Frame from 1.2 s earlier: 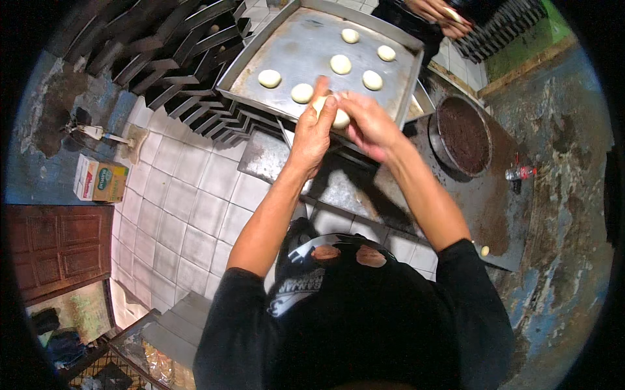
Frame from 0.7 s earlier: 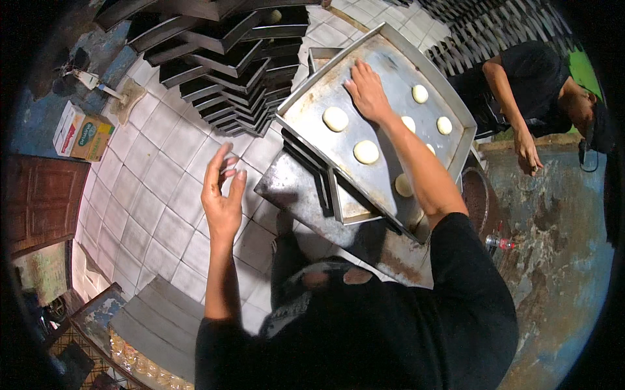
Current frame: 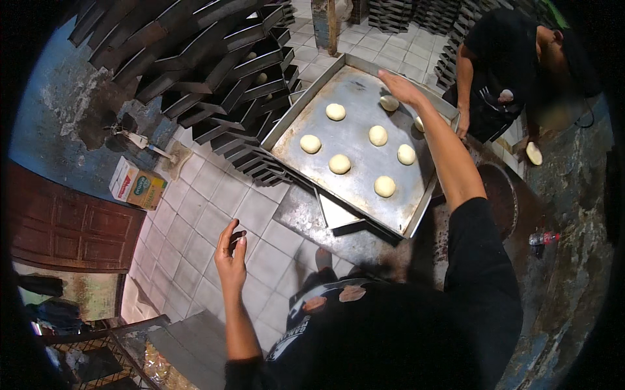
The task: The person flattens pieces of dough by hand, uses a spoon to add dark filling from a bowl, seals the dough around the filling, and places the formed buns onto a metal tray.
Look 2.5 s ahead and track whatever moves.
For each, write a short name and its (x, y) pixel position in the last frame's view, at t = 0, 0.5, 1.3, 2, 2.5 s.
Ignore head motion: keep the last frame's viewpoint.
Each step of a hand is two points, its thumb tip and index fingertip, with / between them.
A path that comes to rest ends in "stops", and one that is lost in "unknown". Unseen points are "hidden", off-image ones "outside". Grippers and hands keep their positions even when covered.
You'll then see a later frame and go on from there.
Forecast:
left hand: (243, 238)/(235, 221) (254, 201)/(251, 183) (268, 163)/(271, 142) (221, 250)/(219, 238) (224, 235)/(225, 220)
right hand: (379, 75)/(382, 77) (336, 106)/(339, 95) (408, 160)/(407, 165) (263, 254)/(265, 253) (437, 210)/(455, 210)

